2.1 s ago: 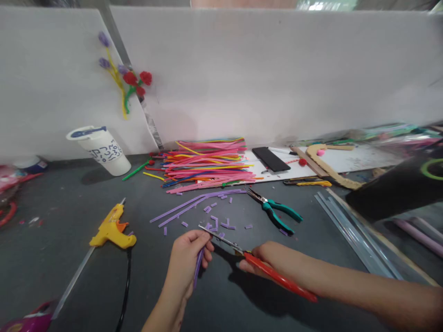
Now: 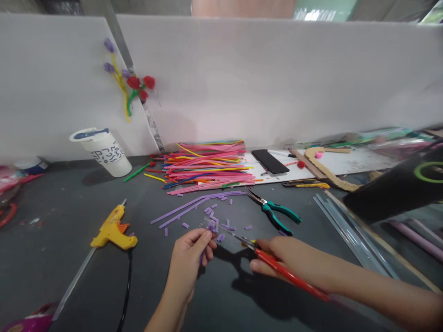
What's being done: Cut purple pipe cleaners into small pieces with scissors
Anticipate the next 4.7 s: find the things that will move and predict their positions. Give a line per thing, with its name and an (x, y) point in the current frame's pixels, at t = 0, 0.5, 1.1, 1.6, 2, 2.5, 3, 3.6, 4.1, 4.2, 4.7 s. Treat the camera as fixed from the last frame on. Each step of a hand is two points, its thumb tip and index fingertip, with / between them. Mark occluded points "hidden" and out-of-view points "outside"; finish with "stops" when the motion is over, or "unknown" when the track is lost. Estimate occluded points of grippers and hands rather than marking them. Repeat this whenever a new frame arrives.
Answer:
scissors with red and yellow handles: (258, 251) (256, 258) (252, 257) (245, 234) (239, 232) (237, 232) (241, 226) (256, 259) (253, 259) (253, 259) (248, 242)
bunch of purple pipe cleaners: (204, 255) (206, 252) (205, 254) (211, 261) (215, 267) (222, 259) (215, 247) (209, 243) (208, 244) (208, 244) (209, 252)
left hand: (212, 231)/(216, 237) (215, 233)/(217, 244) (215, 234)/(217, 244) (223, 237)/(227, 246) (231, 246)/(230, 264) (234, 250)/(234, 262) (222, 237)/(224, 248) (214, 233)/(216, 240) (214, 232)/(215, 244) (214, 233)/(215, 244) (217, 233)/(221, 238)
right hand: (252, 264)/(267, 267) (249, 270)/(266, 278) (246, 266)/(261, 284) (237, 241)/(248, 253) (231, 249)/(233, 248) (243, 249)/(238, 248) (236, 240)/(249, 244) (249, 273)/(265, 278) (247, 270)/(264, 282) (246, 270)/(265, 283) (239, 252)/(258, 265)

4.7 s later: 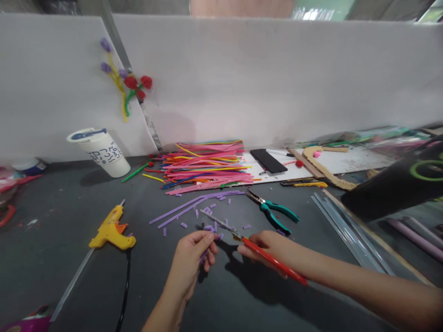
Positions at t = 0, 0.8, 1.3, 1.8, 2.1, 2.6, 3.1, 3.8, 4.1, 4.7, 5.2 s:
scissors with red and yellow handles: (245, 241) (231, 236) (236, 227) (251, 256) (251, 256) (250, 255) (244, 229) (232, 232) (234, 229) (254, 258) (255, 257)
bunch of purple pipe cleaners: (206, 252) (217, 258) (224, 251) (208, 238) (208, 238) (208, 237) (220, 241) (222, 248) (226, 249) (208, 235) (208, 233)
left hand: (215, 233)/(218, 238) (231, 248)/(230, 260) (230, 247)/(229, 262) (209, 232)/(212, 236) (210, 232)/(213, 240) (211, 231)/(212, 241) (223, 239)/(227, 247) (231, 249)/(232, 261) (231, 249)/(231, 265) (211, 232)/(214, 237) (210, 232)/(213, 240)
right hand: (236, 251)/(255, 264) (232, 249)/(233, 249) (236, 244)/(237, 242) (246, 270)/(261, 274) (244, 268)/(260, 275) (242, 265)/(261, 277) (235, 244)/(242, 249) (237, 250)/(236, 249) (236, 247)/(238, 245) (247, 273)/(262, 276) (247, 267)/(264, 279)

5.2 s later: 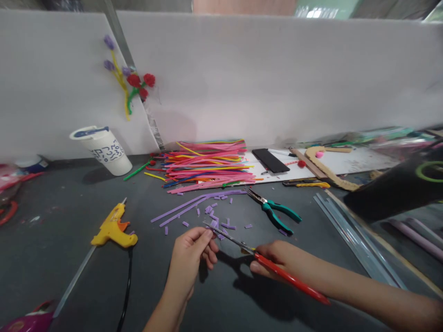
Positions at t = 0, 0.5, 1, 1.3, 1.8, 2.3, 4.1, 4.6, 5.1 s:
scissors with red and yellow handles: (258, 256) (256, 258) (252, 257) (247, 229) (231, 236) (243, 222) (245, 262) stops
bunch of purple pipe cleaners: (211, 232) (211, 232) (212, 235) (226, 243) (224, 246) (225, 241) (206, 231) stops
left hand: (213, 231)/(216, 239) (212, 230)/(215, 242) (213, 230)/(216, 239) (227, 240)/(231, 250) (232, 246)/(232, 258) (227, 242)/(225, 245) (203, 232)/(202, 233) stops
right hand: (250, 267)/(267, 278) (249, 270)/(267, 282) (246, 265)/(269, 281) (237, 244)/(245, 249) (235, 248)/(239, 250) (232, 237)/(236, 236) (237, 280)/(252, 282) (234, 283)/(249, 285) (233, 279)/(252, 286)

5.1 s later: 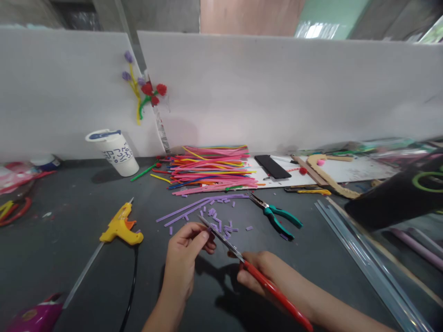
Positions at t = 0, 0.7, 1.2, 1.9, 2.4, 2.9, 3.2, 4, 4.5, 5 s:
scissors with red and yellow handles: (246, 264) (262, 224) (266, 223) (267, 222) (284, 217) (286, 223) (272, 240) (261, 245) (266, 246) (266, 247)
bunch of long purple pipe cleaners: (200, 202) (200, 202) (207, 200) (200, 204) (234, 260) (245, 282) (239, 292) (230, 303) (235, 303) (234, 305)
left hand: (209, 233)/(210, 233) (212, 231)/(212, 235) (205, 201)/(208, 201) (224, 192)/(223, 190) (246, 246)/(248, 249) (257, 265)/(259, 266) (255, 260)/(253, 261) (253, 259)/(251, 265) (253, 259)/(253, 273) (256, 262)/(255, 273)
right hand: (235, 277)/(253, 285) (256, 228)/(266, 233) (264, 230)/(271, 231) (264, 229)/(270, 229) (273, 220)/(267, 226) (270, 232)/(269, 237) (257, 251)/(256, 251) (252, 257)/(255, 256) (251, 259)/(257, 259) (252, 260)/(257, 260)

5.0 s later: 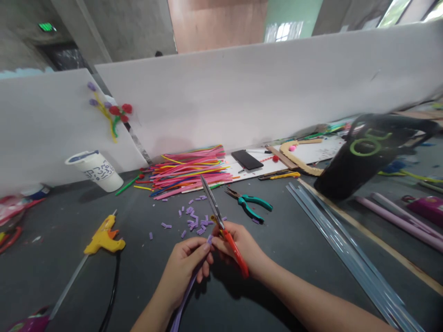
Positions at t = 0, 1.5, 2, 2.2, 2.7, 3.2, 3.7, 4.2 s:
scissors with red and yellow handles: (222, 230) (228, 253) (228, 253) (228, 252) (226, 249) (222, 244) (205, 228) (211, 231)
bunch of long purple pipe cleaners: (191, 282) (167, 278) (166, 279) (166, 278) (168, 272) (172, 268) (171, 278) (186, 274)
left hand: (213, 244)/(215, 254) (186, 229)/(189, 234) (186, 228)/(189, 241) (187, 227)/(190, 237) (187, 227)/(190, 235) (190, 224)/(193, 231) (194, 231)/(195, 237) (207, 240)/(207, 254)
right hand: (209, 242)/(215, 242) (216, 264)/(235, 270) (218, 261)/(237, 271) (219, 257)/(235, 270) (216, 257)/(236, 269) (215, 251)/(240, 264) (198, 236)/(207, 237) (211, 239)/(209, 241)

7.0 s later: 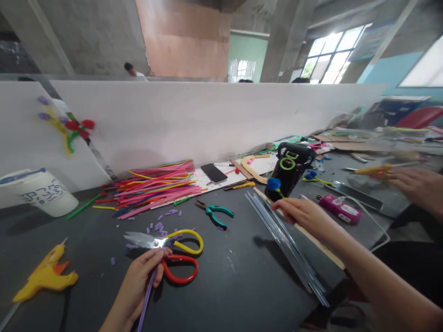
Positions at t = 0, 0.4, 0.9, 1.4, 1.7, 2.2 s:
bunch of long purple pipe cleaners: (150, 284) (149, 287) (151, 283) (154, 275) stops
blue pipe cleaner flower: hidden (237, 212) (230, 217) (234, 228) (229, 232) (225, 218)

